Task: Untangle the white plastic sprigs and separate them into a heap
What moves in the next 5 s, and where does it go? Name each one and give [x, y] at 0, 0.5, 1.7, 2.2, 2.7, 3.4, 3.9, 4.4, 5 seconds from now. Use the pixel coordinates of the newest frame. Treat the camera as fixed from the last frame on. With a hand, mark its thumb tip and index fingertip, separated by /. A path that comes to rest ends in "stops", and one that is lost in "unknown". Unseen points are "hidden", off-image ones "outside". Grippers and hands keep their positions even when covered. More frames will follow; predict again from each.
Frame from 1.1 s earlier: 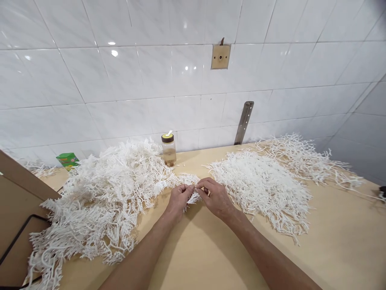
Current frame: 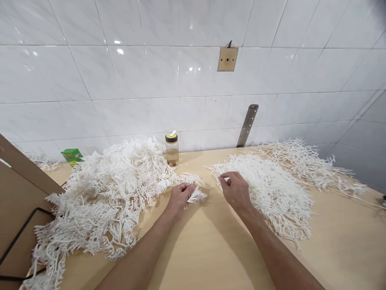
right hand: [221, 178]/[221, 179] [201, 193]/[198, 192] [199, 191]/[200, 194] [202, 193]/[201, 197] [199, 191]/[200, 195] [217, 179]/[215, 178] [200, 190]/[201, 194] [203, 191]/[202, 195] [226, 178]/[223, 178]

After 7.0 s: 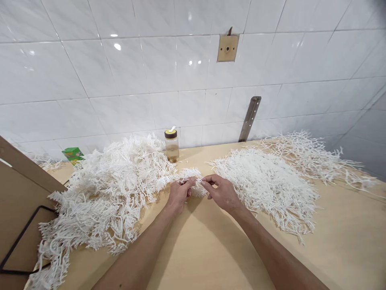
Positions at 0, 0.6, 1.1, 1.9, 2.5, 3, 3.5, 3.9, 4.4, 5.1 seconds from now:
right hand: [203, 182]/[203, 183] [205, 181]/[204, 186] [218, 177]/[216, 180] [201, 183]/[200, 184] [201, 182]/[202, 186] [205, 185]/[205, 188] [214, 179]/[215, 181] [204, 182]/[206, 184] [200, 181]/[201, 187] [203, 180]/[202, 183]

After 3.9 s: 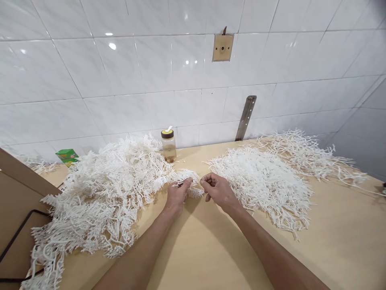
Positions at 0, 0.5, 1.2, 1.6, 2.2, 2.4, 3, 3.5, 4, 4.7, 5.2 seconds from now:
right hand: [201, 182]/[203, 184] [197, 181]/[198, 187] [200, 180]/[200, 183] [197, 183]/[201, 187] [200, 185]/[201, 188] [198, 185]/[200, 188] [197, 185]/[199, 190] [195, 187]/[196, 191] [197, 184]/[199, 188] [198, 186]/[198, 189] [200, 184]/[199, 186]

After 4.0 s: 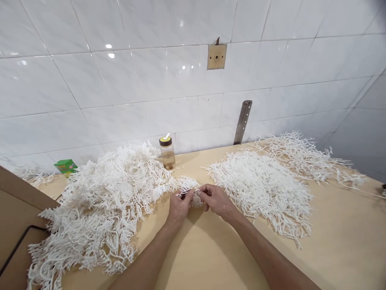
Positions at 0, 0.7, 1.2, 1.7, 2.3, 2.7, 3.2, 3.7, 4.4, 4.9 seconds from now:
right hand: [197, 194]/[199, 197] [198, 194]/[198, 198] [200, 193]/[199, 195] [222, 177]/[223, 178] [198, 193]/[194, 194] [197, 193]/[196, 196] [196, 194]/[197, 200] [196, 195]/[197, 200] [199, 194]/[201, 198] [210, 186]/[210, 185]

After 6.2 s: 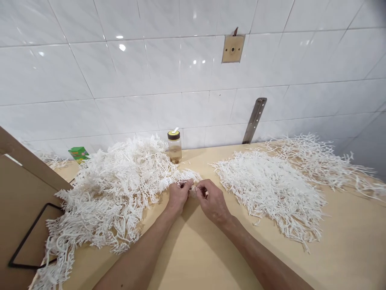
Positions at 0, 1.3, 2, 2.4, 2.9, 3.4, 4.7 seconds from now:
left hand: [193, 179]/[189, 190] [195, 181]/[191, 191] [198, 186]/[191, 196] [199, 187]/[193, 193] [197, 183]/[193, 192] [192, 179]/[191, 187] [199, 186]/[197, 193]
right hand: [199, 189]/[198, 192] [196, 194]/[195, 198] [206, 183]/[206, 192] [203, 191]/[204, 195] stops

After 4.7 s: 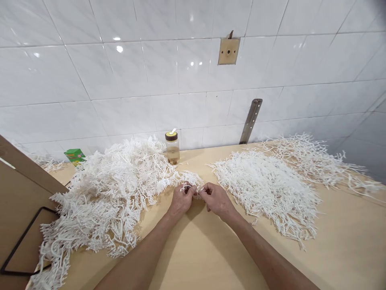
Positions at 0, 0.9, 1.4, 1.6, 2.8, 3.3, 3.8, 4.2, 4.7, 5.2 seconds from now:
right hand: [201, 192]/[202, 195] [201, 189]/[199, 189] [198, 196]/[198, 201] [206, 189]/[206, 192] [202, 189]/[204, 194] [200, 187]/[203, 194] [200, 190]/[203, 196] [199, 189]/[203, 196] [201, 191]/[201, 193] [220, 173]/[223, 174]

